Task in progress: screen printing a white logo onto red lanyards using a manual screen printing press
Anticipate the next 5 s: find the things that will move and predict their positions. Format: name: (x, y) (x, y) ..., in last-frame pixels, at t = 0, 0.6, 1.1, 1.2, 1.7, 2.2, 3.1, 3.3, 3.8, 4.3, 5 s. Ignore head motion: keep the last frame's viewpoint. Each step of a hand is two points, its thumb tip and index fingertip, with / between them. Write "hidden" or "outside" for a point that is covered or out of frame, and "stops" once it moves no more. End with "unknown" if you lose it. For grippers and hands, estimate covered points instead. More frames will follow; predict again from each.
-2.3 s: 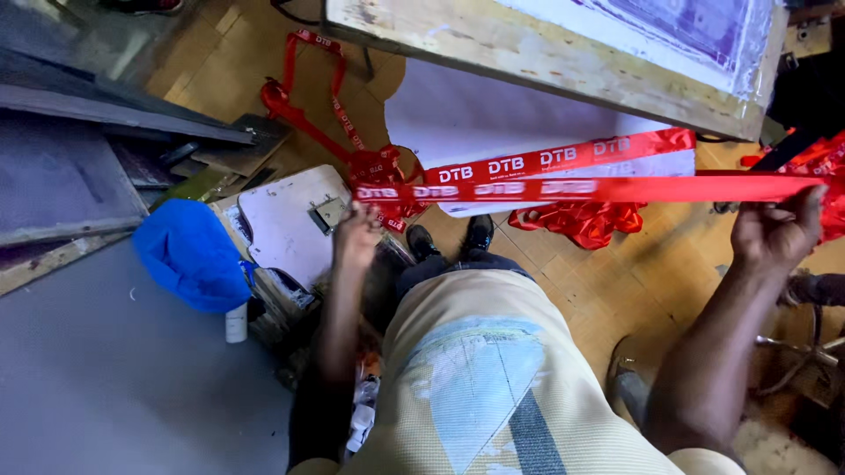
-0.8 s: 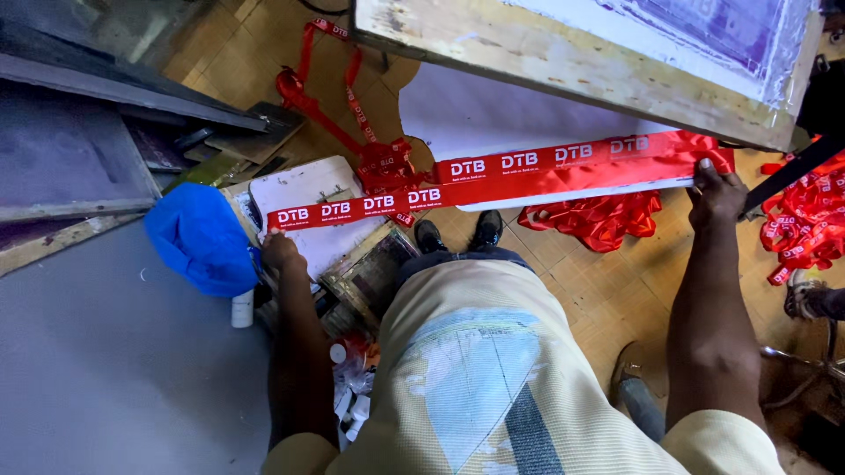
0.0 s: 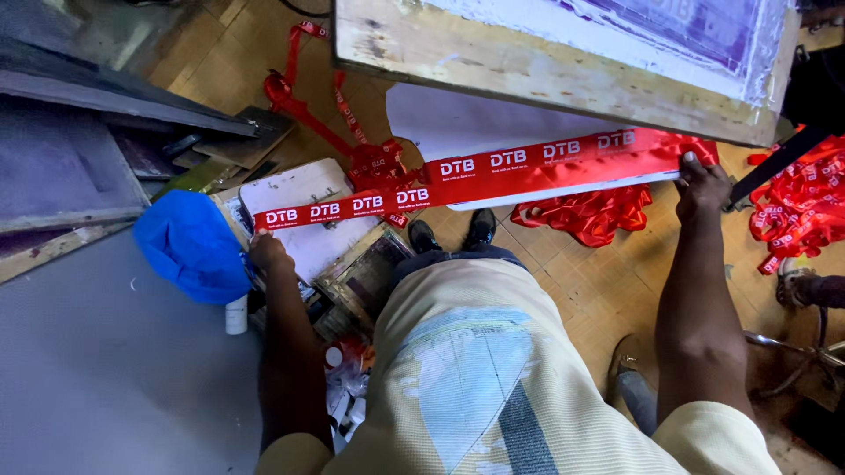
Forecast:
red lanyard ribbon: (502, 185) (499, 186) (512, 186) (520, 184) (558, 198) stops
red lanyard ribbon: (554, 152) (554, 152) (554, 152) (554, 152) (554, 152) (556, 158) (558, 170) (559, 169) (558, 169) (582, 172) (525, 182)
wooden screen printing frame: (588, 46) (588, 46) (588, 46) (588, 46) (588, 46) (582, 72) (704, 57) stops
left hand: (270, 235)/(268, 236) (273, 240)/(275, 244) (282, 226)/(288, 240) (306, 215)/(296, 228) (476, 216)/(478, 190) (389, 198)/(392, 186) (418, 200)/(426, 201) (429, 202)/(432, 195) (438, 204)/(437, 205) (438, 200)/(438, 206) (305, 217)/(302, 215)
right hand: (686, 151)/(699, 169) (685, 151)/(698, 168) (676, 169)/(694, 160) (667, 153)/(721, 154) (615, 180)/(624, 170) (710, 189)/(644, 193) (729, 140)/(725, 148) (721, 129)/(694, 154) (701, 147)/(697, 148) (742, 175)/(751, 172) (734, 157)/(737, 157)

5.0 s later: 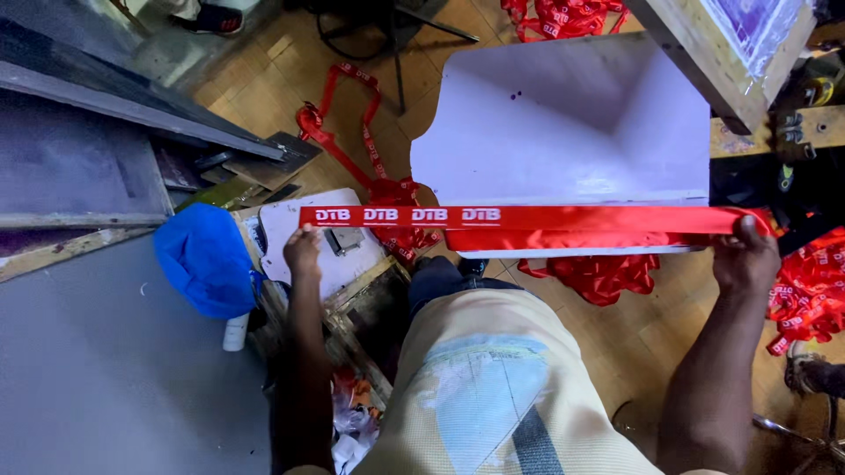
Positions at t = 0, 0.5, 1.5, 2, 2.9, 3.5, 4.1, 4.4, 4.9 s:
red lanyard ribbon: (535, 218) (510, 216) (499, 215) (504, 218) (504, 218) (579, 213) (579, 213) (579, 213) hidden
wooden screen printing frame: (733, 40) (733, 40) (733, 40) (733, 40) (733, 40) (733, 40) (733, 40) outside (770, 21)
left hand: (317, 228)/(315, 226) (284, 232)/(279, 229) (263, 226)/(267, 233) (265, 224)/(267, 239) (274, 226)/(279, 238) (482, 235)/(475, 215) (447, 247)/(441, 234) (474, 245)/(472, 249) (400, 218)/(416, 239)
right hand: (743, 215)/(746, 214) (702, 205)/(710, 219) (700, 200)/(713, 224) (699, 200)/(708, 221) (701, 202)/(713, 219) (532, 227)/(547, 219) (589, 233)/(595, 216) (600, 201)/(631, 184) (617, 278)/(639, 263)

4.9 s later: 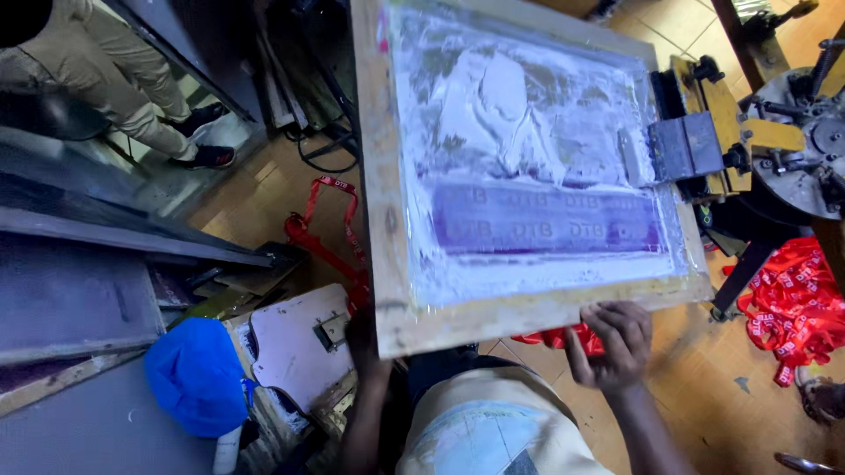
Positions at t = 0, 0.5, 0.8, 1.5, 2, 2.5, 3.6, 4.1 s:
wooden screen printing frame: (528, 165) (504, 238) (499, 239) (500, 236) (493, 246) (495, 250) (500, 242) (496, 241)
small squeegee: (673, 149) (673, 149) (617, 201) (464, 215) (564, 259) (542, 274) (429, 298) (590, 261)
left hand: (377, 305)/(394, 322) (395, 349)/(401, 353) (389, 348)/(392, 363) (395, 321)/(401, 338) (396, 322)/(401, 339) (405, 341)/(399, 326) (396, 333)/(405, 344) (402, 328)/(404, 335)
right hand: (566, 328)/(579, 311) (668, 220)/(681, 216) (631, 189)/(658, 195) (488, 222)/(498, 215) (603, 255)/(612, 253) (583, 283)/(591, 279) (468, 304)/(475, 299) (609, 256)/(629, 261)

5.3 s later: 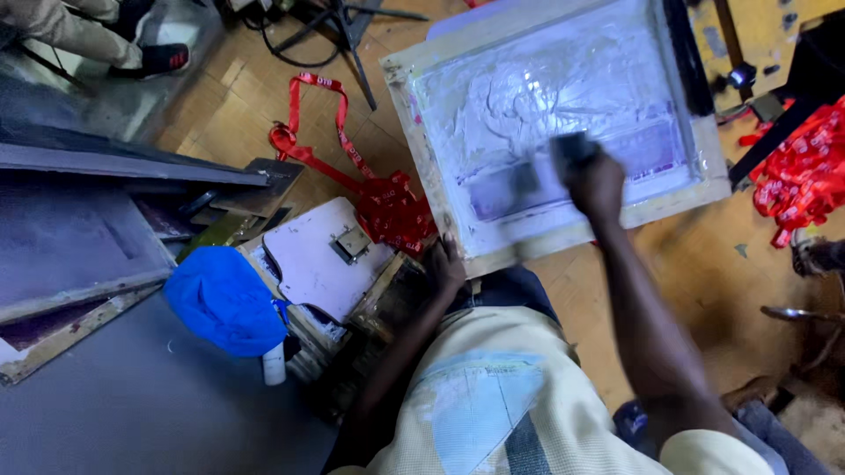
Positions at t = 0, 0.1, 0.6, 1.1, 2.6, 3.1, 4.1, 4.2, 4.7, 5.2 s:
red lanyard ribbon: hidden hidden hidden hidden (589, 187) (595, 192) (662, 202) (639, 193) (550, 208) (540, 209)
wooden screen printing frame: (552, 129) (555, 129) (567, 124) (616, 109) (783, 77) stops
small squeegee: (565, 158) (629, 130) (676, 76) (760, 45) hidden hidden hidden hidden hidden hidden
left hand: (453, 235)/(450, 247) (451, 236)/(454, 251) (450, 250)/(447, 247) (466, 261)/(468, 279) (477, 231)/(489, 238) (468, 236)/(478, 236) (460, 235)/(456, 233) (426, 241)/(422, 235) (325, 275)/(328, 273) (317, 276)/(320, 272)
right hand: (571, 166)/(578, 159) (625, 137)/(635, 121) (663, 76)/(680, 64) (582, 261)/(597, 249) (748, 173)/(746, 183) (724, 148)/(705, 155) outside outside (725, 155)/(740, 167) (713, 157)/(726, 170)

